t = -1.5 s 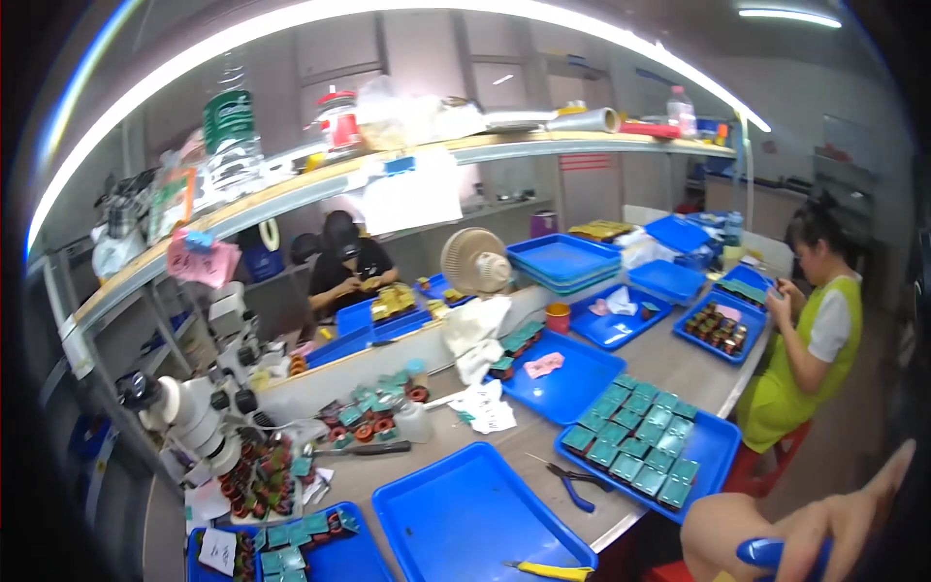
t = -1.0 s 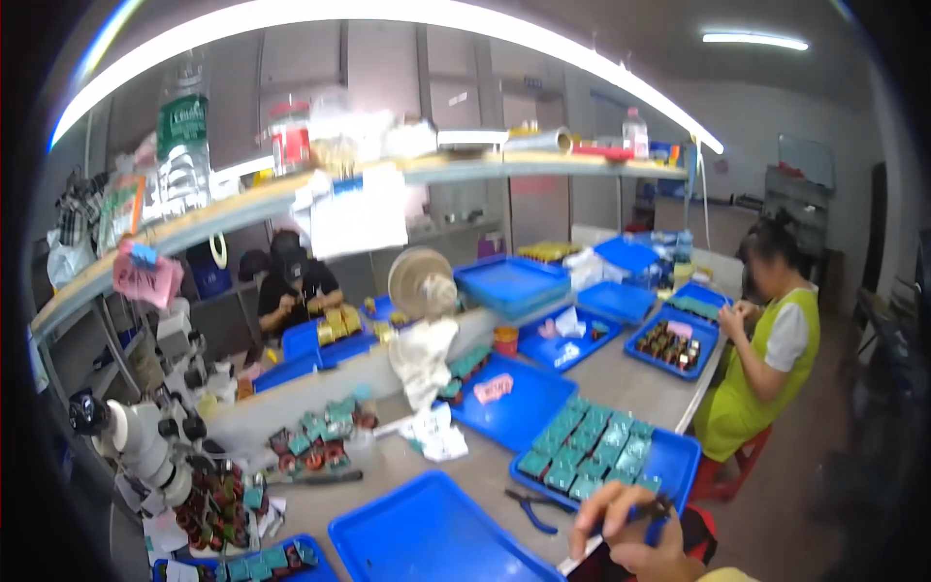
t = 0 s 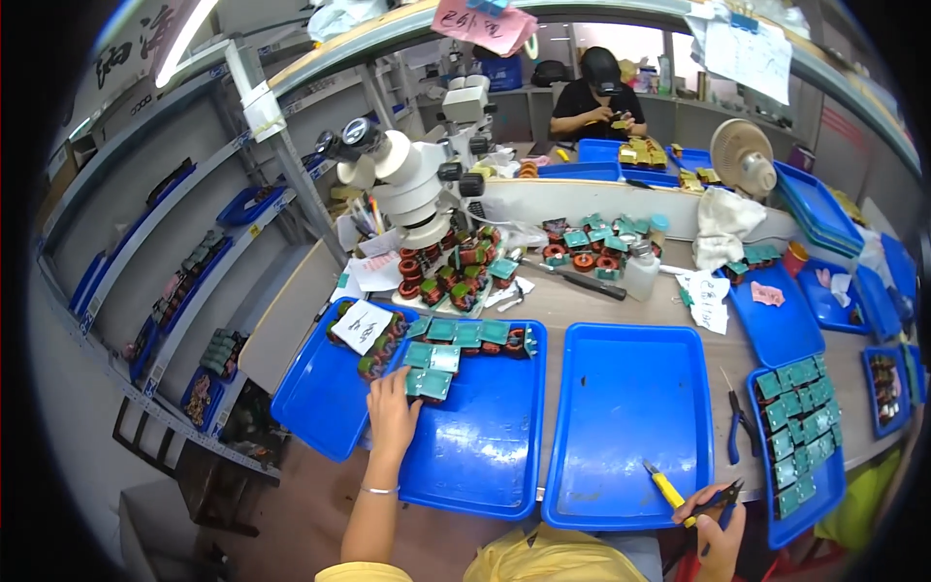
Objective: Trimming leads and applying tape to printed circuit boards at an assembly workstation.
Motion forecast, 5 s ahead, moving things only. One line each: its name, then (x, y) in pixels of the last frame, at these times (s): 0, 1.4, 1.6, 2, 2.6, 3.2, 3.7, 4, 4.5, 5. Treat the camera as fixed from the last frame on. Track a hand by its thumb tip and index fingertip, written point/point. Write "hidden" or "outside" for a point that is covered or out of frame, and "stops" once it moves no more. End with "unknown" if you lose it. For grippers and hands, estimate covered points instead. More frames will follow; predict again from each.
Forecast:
blue-handled flush cutters: (722, 503) hidden hidden (766, 506) (739, 486) (728, 488) (720, 474) (718, 490) (697, 509) (700, 525)
green circuit board with copper coil: (415, 381) (646, 440) (639, 449) (651, 470) (658, 506) (656, 485) (655, 482) (655, 484) (637, 515) (641, 541)
left hand: (419, 407)/(407, 370) (651, 469)/(646, 410) (647, 476)/(643, 423) (662, 480)/(662, 440) (655, 490)/(677, 479) (658, 522)/(654, 458) (633, 489)/(669, 480) (644, 516)/(668, 471) (647, 550)/(652, 487) (655, 562)/(673, 502)
right hand: (694, 519)/(701, 498) outside outside (722, 516)/(745, 500) (683, 528)/(710, 485) (663, 513)/(701, 463) (670, 499)/(705, 469) (663, 507)/(704, 463) (683, 526)/(711, 486) (685, 546)/(722, 510)

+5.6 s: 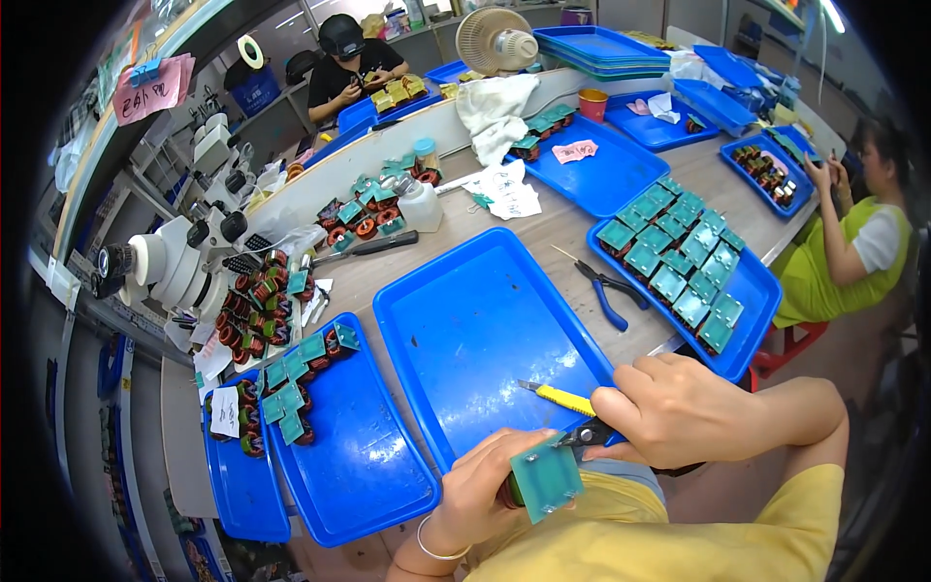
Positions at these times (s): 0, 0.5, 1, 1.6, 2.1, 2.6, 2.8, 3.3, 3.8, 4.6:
blue-handled flush cutters: (596, 434) (582, 447) (578, 438) (578, 423) (567, 448) (570, 452) (565, 440) (598, 428) (596, 438) (762, 279)
green circuit board with copper coil: (545, 477) (545, 476) (547, 471) (506, 421) (513, 432) (519, 435) (519, 424) (470, 434) (556, 428) (744, 285)
left hand: (573, 495)/(549, 435) (570, 488)/(546, 432) (567, 486)/(550, 430) (547, 450)/(508, 397) (554, 463)/(512, 402) (565, 479)/(516, 405) (557, 459)/(519, 400) (451, 461)/(519, 406) (563, 455)/(530, 379) (306, 424)/(278, 414)
right hand: (597, 456)/(626, 406) (577, 472)/(609, 421) (576, 465)/(606, 412) (576, 450)/(593, 399) (567, 472)/(589, 422) (571, 475)/(591, 425) (567, 461)/(589, 419) (617, 447)/(631, 413) (566, 475)/(552, 397) (755, 288)/(750, 275)

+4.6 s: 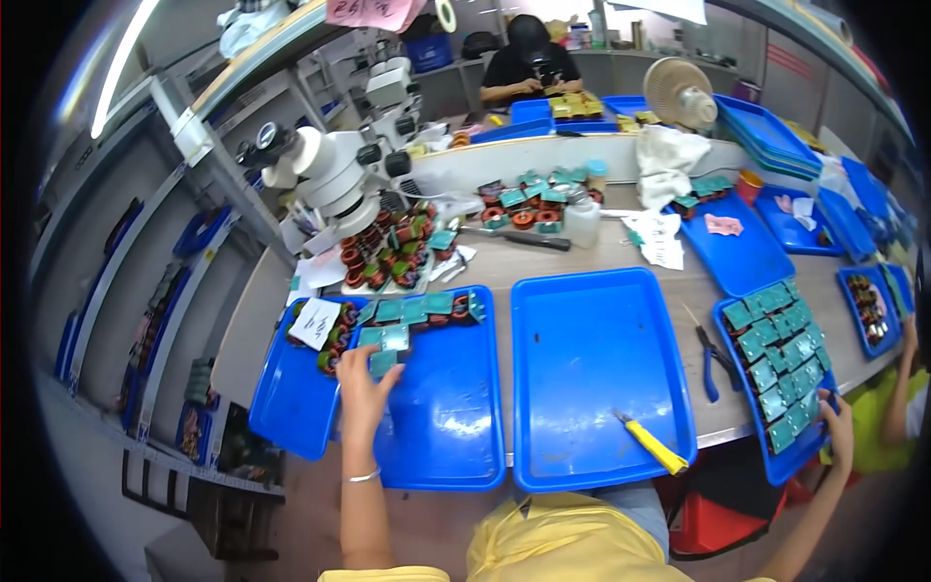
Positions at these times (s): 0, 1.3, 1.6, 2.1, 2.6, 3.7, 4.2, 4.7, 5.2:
blue-handled flush cutters: (831, 403) (696, 431) (716, 420) (712, 424) (715, 422) (653, 493) (655, 493) stops
green circuit board with copper coil: (383, 364) (644, 432) (653, 439) (657, 440) (664, 428) (631, 447) (631, 450) (638, 452) (642, 449)
left hand: (396, 369)/(373, 349) (617, 477)/(562, 371) (616, 482)/(579, 379) (603, 459)/(614, 409) (604, 447)/(621, 418) (635, 512)/(607, 424) (638, 511)/(614, 428) (636, 511)/(622, 430) (637, 506)/(631, 426)
right hand: (822, 409)/(822, 396) (624, 478)/(662, 420) (652, 464)/(675, 415) (634, 492)/(681, 422) (643, 464)/(690, 402) (648, 518)/(684, 471) stops

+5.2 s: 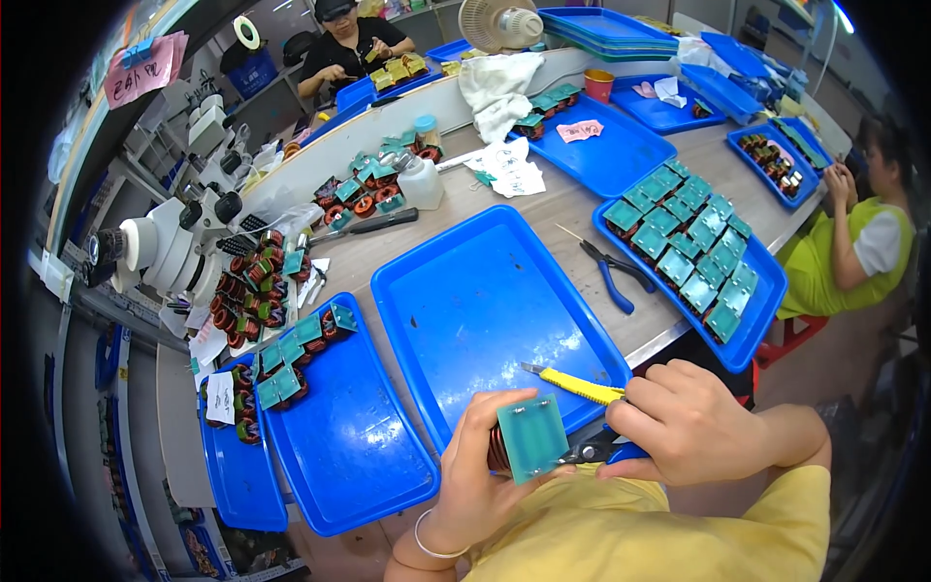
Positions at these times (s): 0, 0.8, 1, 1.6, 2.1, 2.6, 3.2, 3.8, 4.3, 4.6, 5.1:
blue-handled flush cutters: (601, 450) (595, 438) (601, 437) (624, 396) (619, 402) (615, 422) (605, 413) (642, 404) (627, 411) (634, 399) (625, 376)
green circuit board with copper coil: (532, 436) (548, 420) (557, 420) (571, 416) (574, 437) (579, 449) (573, 439) (521, 417) (555, 420) (558, 409) (570, 404)
left hand: (580, 473)/(528, 395) (569, 454)/(540, 381) (578, 455)/(551, 384) (587, 449)/(565, 382) (590, 476)/(571, 396) (605, 496)/(578, 410) (591, 476)/(574, 399) (461, 413)/(552, 388) (563, 447)/(530, 380) (587, 442)/(526, 379) (587, 437)/(549, 374)
right hand: (602, 476)/(626, 421) (597, 467)/(617, 411) (602, 466)/(622, 412) (615, 425)/(637, 381) (617, 433)/(640, 386) (609, 459)/(637, 399) (602, 445)/(634, 397) (632, 425)/(651, 390) (588, 454)/(604, 395) (592, 457)/(613, 404) (581, 440)/(611, 389)

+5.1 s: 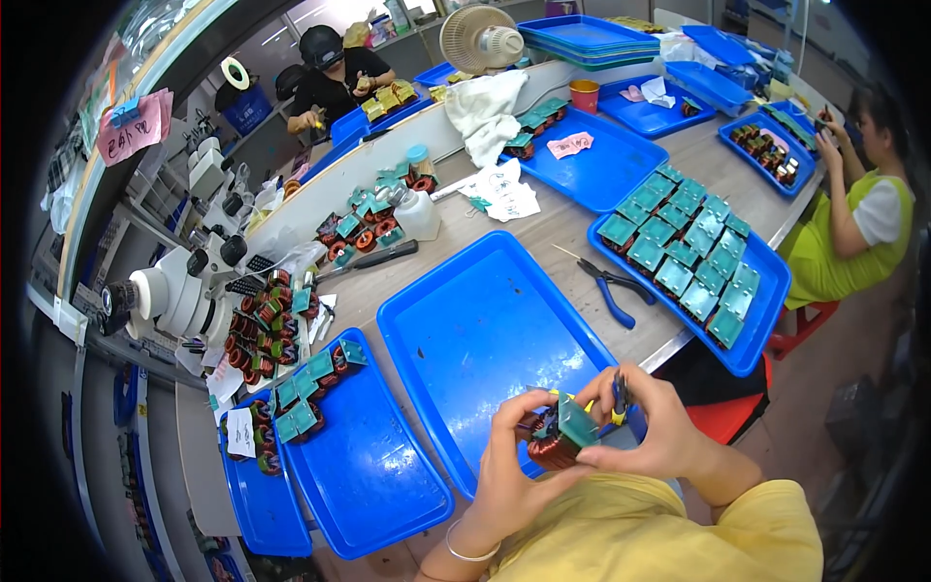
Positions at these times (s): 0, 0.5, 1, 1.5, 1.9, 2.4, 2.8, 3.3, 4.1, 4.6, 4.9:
blue-handled flush cutters: (620, 397) (626, 386) (594, 427) (587, 432) (624, 444) (638, 416) (799, 284) (771, 242) (617, 395) (594, 403) (587, 408)
green circuit board with copper coil: (567, 428) (545, 426) (525, 428) (521, 440) (520, 425) (586, 430) (778, 272) (757, 249) (750, 260) stops
green circuit board with copper coil: (303, 416) (303, 416) (303, 416) (303, 416) (303, 416) (303, 416) (303, 416) (300, 420) (469, 441) (527, 441) (536, 449)
left hand: (588, 457)/(543, 401) (520, 442)/(552, 401) (553, 471)/(507, 422) (568, 467)/(493, 442) (517, 464)/(508, 413) (568, 461)/(556, 420) (485, 439)/(468, 403) (321, 433)/(293, 420) (497, 471)/(457, 412) (527, 481)/(507, 424) (513, 466)/(526, 429)
right hand: (580, 462)/(607, 411) (600, 430)/(619, 374) (581, 463)/(611, 407) (574, 463)/(607, 416) (603, 477)/(620, 434) (605, 467)/(609, 397) (760, 284)/(785, 273) (760, 249)/(762, 235) (594, 421)/(587, 374) (556, 471)/(550, 401) (564, 469)/(543, 409)

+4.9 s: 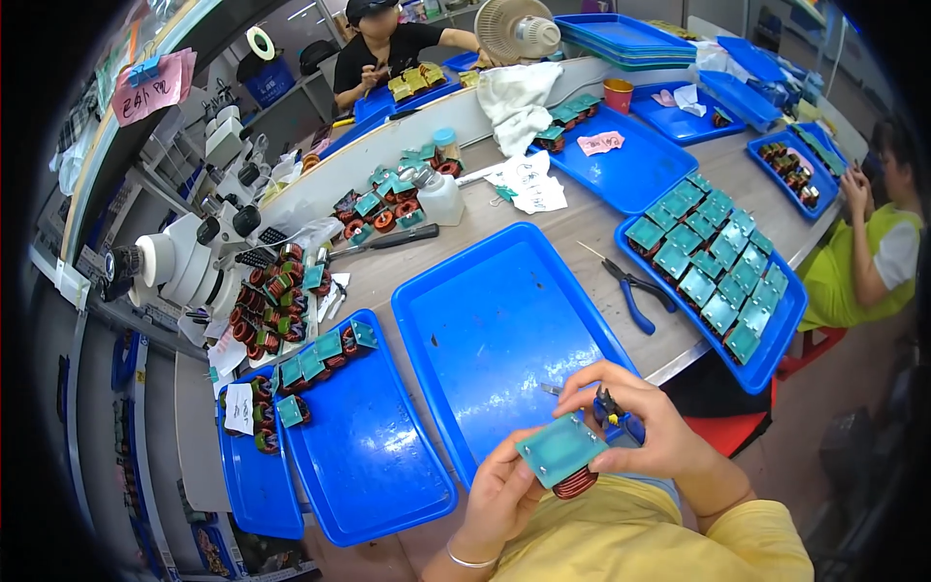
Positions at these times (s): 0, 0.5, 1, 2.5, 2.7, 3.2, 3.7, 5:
blue-handled flush cutters: (612, 412) (606, 417) (616, 425) (613, 440) (612, 441) (608, 442) (619, 443) (588, 461)
green circuit board with copper coil: (561, 451) (531, 434) (527, 447) (549, 464) (547, 465) (544, 468) (548, 471) (513, 449)
left hand: (527, 465)/(542, 428) (527, 467)/(529, 411) (494, 447)/(558, 425) (598, 521)/(528, 437) (598, 530)/(525, 443) (594, 516)/(525, 453) (596, 508)/(533, 465) (559, 475)/(518, 436)
right hand: (585, 473)/(566, 410) (572, 469)/(580, 401) (577, 470)/(581, 410) (580, 497)/(574, 436) (581, 508)/(578, 445) (580, 495)/(566, 445) (590, 494)/(561, 441) (588, 488)/(607, 435)

